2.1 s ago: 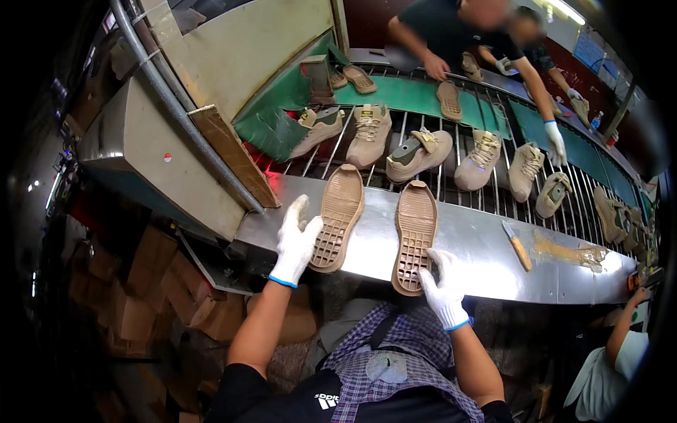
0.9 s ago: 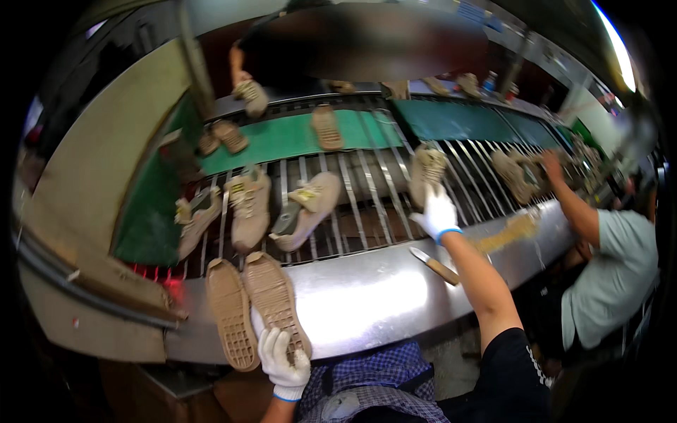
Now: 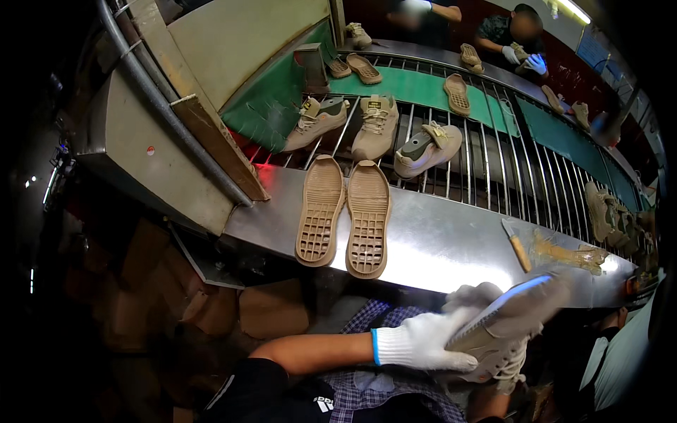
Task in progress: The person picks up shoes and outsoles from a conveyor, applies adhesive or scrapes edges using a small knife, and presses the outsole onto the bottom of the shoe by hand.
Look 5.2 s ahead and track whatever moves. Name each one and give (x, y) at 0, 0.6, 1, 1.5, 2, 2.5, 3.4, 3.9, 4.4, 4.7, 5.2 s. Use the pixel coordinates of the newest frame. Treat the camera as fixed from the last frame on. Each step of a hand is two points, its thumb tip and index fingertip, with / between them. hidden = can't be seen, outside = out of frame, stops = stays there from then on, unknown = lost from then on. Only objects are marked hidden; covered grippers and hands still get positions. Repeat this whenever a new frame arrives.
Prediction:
tan rubber outsole: (368, 219) (368, 226) (420, 275) (428, 299) (427, 302) (431, 290) (432, 292) (431, 294) (420, 311) (439, 294) (398, 263)
beige laced shoe on a last: (508, 320) (458, 328) (462, 300) (458, 343) (451, 350) (415, 347) (421, 346) (428, 345) (441, 347) (451, 343) (402, 319)
left hand: (461, 361)/(462, 307) (378, 166)/(375, 159) (412, 231)/(440, 206) (446, 277)/(447, 272) (450, 272)/(448, 277) (445, 276)/(450, 285) (446, 281)/(447, 288) (450, 283)/(451, 295) (472, 290)/(474, 299) (455, 318)/(475, 290) (408, 302)/(416, 238)
right hand: (469, 284)/(481, 303) (466, 323)/(425, 316) (488, 298)/(456, 287) (474, 345)/(433, 333) (462, 350)/(427, 339) (427, 351)/(399, 347) (429, 346)/(407, 339) (437, 351)/(410, 337) (438, 354)/(415, 346) (449, 352)/(420, 333) (444, 315)/(440, 306)

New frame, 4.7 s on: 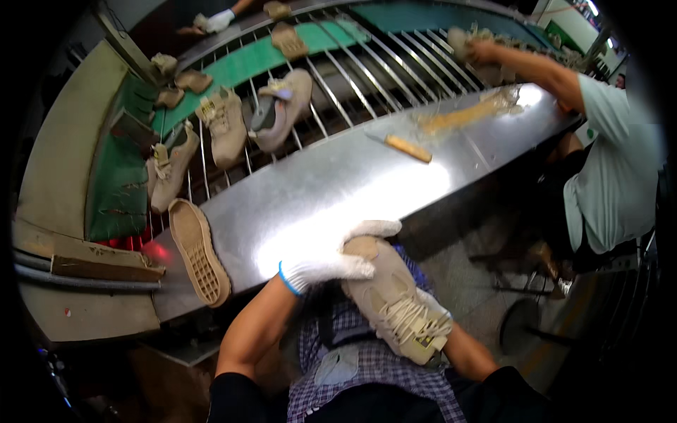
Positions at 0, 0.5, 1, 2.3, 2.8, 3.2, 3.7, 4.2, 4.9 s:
tan rubber outsole: (360, 252) (294, 253) (359, 270) (329, 267) (335, 281) (325, 253) (353, 301) (331, 271) (314, 261)
beige laced shoe on a last: (397, 301) (336, 305) (383, 316) (315, 309) (311, 305) (309, 307) (311, 306) (311, 317) (309, 317)
left hand: (380, 277)/(394, 225) (319, 291)/(295, 216) (353, 307)/(344, 259) (293, 281)/(304, 226) (300, 283)/(312, 237) (301, 280)/(313, 233) (306, 272)/(309, 230) (312, 246)/(313, 242) (318, 265)/(306, 243)
right hand: (416, 293)/(379, 288) (381, 266)/(374, 258) (402, 204)/(372, 211) (325, 306)/(345, 250) (356, 264)/(339, 237) (347, 258)/(332, 241) (308, 236)/(320, 230) (331, 289)/(341, 250) (342, 315)/(330, 274)

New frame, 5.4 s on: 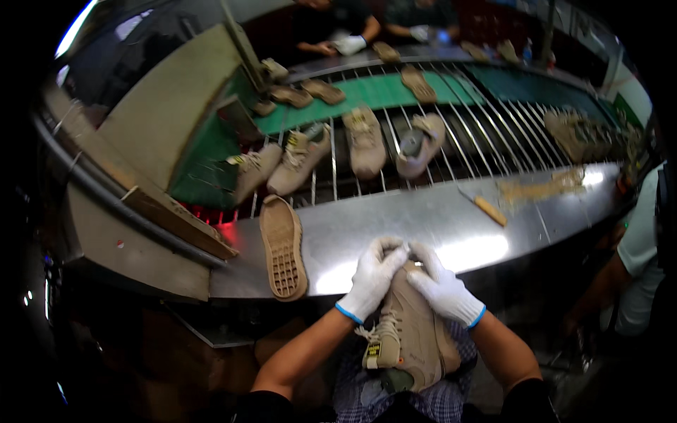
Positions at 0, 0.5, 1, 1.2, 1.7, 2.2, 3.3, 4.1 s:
tan rubber outsole: (444, 336) (451, 340) (374, 226) (394, 211) (359, 202) (392, 216) (397, 203) (406, 188)
beige laced shoe on a last: (407, 333) (415, 325) (361, 259) (355, 233) (331, 221) (325, 245) (354, 238) (405, 215)
left hand: (403, 252)/(402, 243) (403, 246)/(401, 227) (296, 246)/(321, 232) (369, 265)/(345, 193) (329, 235)/(312, 182) (320, 270)/(299, 210) (361, 281)/(330, 219) (412, 263)/(373, 215)
right hand: (409, 276)/(414, 245) (402, 309)/(419, 235) (427, 294)/(434, 224) (411, 295)/(420, 226) (355, 202)/(317, 144) (428, 181)/(405, 176) (433, 194)/(406, 157) (424, 204)/(393, 184)

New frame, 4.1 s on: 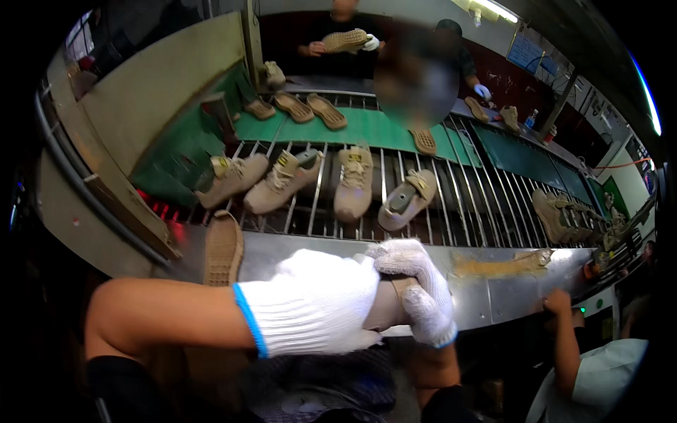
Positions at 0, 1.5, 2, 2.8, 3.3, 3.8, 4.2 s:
tan rubber outsole: (396, 277) (323, 278) (331, 273) (317, 276) (328, 273) (335, 288) (273, 281)
beige laced shoe on a last: (387, 304) (312, 300) (322, 295) (317, 298) (321, 295) (323, 310) (305, 312)
small wooden-handled knife: hidden (317, 305) (359, 319) (394, 295) (321, 310) (425, 315) (404, 305)
left hand: (382, 348)/(354, 289) (299, 327)/(290, 273) (300, 319)/(293, 265) (270, 312)/(264, 259) (308, 303)/(313, 264) (301, 314)/(314, 275) (343, 327)/(366, 275)
right hand: (410, 306)/(384, 271) (319, 325)/(335, 314) (349, 333)/(367, 323) (382, 301)/(383, 299) (326, 325)/(346, 319) (392, 288)/(395, 278) (405, 317)/(409, 306)

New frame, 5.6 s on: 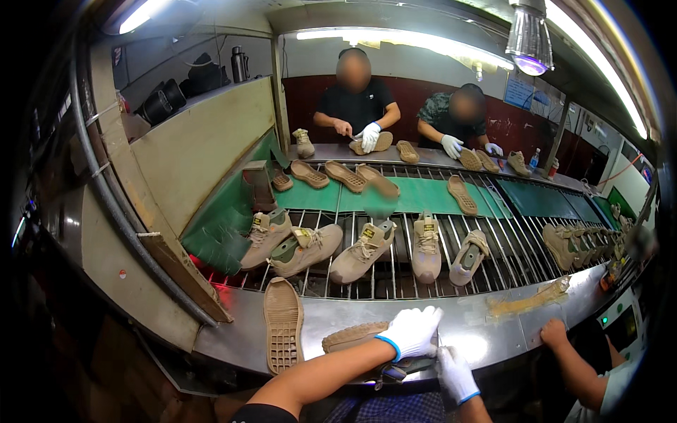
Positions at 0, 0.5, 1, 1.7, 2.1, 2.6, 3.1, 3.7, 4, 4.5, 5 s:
tan rubber outsole: (362, 334) (364, 334) (350, 330) (353, 321) (383, 321) (409, 326) (412, 351) (488, 313) (534, 264) stops
beige laced shoe on a last: (386, 360) (389, 360) (385, 357) (386, 352) (380, 342) (390, 334) (401, 317) (467, 307) (528, 257) stops
beige laced shoe on a last: (469, 257) (469, 257) (469, 257) (469, 257) (469, 257) (469, 257) (469, 257) (469, 257) (469, 257) (483, 253) (367, 377)
small wooden-handled knife: (439, 343) (440, 340) (433, 334) (435, 342) (478, 340) stops
left hand: (435, 348)/(434, 316) (434, 342)/(431, 308) (427, 341)/(421, 309) (419, 349)/(430, 311) (393, 411)/(406, 393) (368, 367)/(379, 348) (386, 364)/(364, 323) (341, 358)/(327, 334) (344, 363)/(336, 346) (350, 369)/(346, 360) (359, 370)/(367, 353)
right hand: (440, 348)/(434, 357) (443, 338)/(441, 346) (431, 338)/(429, 342) (428, 350)/(432, 355) (446, 313)/(448, 301) (415, 331)/(390, 334) (430, 319)/(395, 313) (495, 316)/(475, 306) (524, 263)/(518, 263) (494, 258)/(492, 255) (409, 408)/(398, 387)

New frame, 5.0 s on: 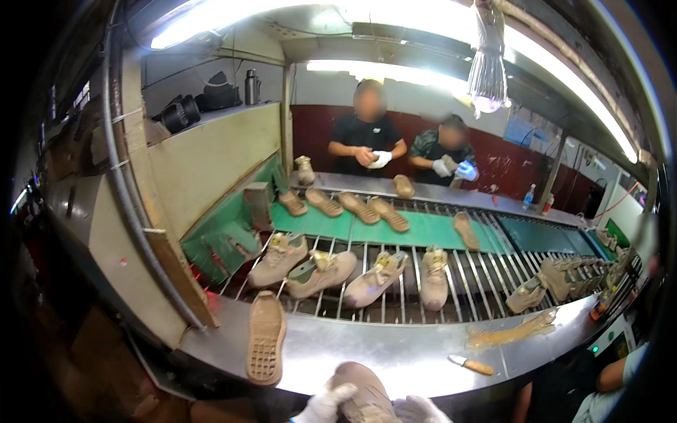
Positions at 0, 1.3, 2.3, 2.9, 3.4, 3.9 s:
tan rubber outsole: (267, 337) (334, 416) (360, 404) (356, 404) (367, 405) (367, 404)
beige laced shoe on a last: (363, 396) (409, 418) outside outside stops
left hand: (355, 389)/(363, 374) (335, 399)/(355, 386) (385, 384)/(389, 389) (377, 386)/(385, 396) (385, 392)/(392, 399) (392, 395)/(393, 401)
right hand: outside/(392, 408) (427, 414)/(380, 419) outside outside outside outside

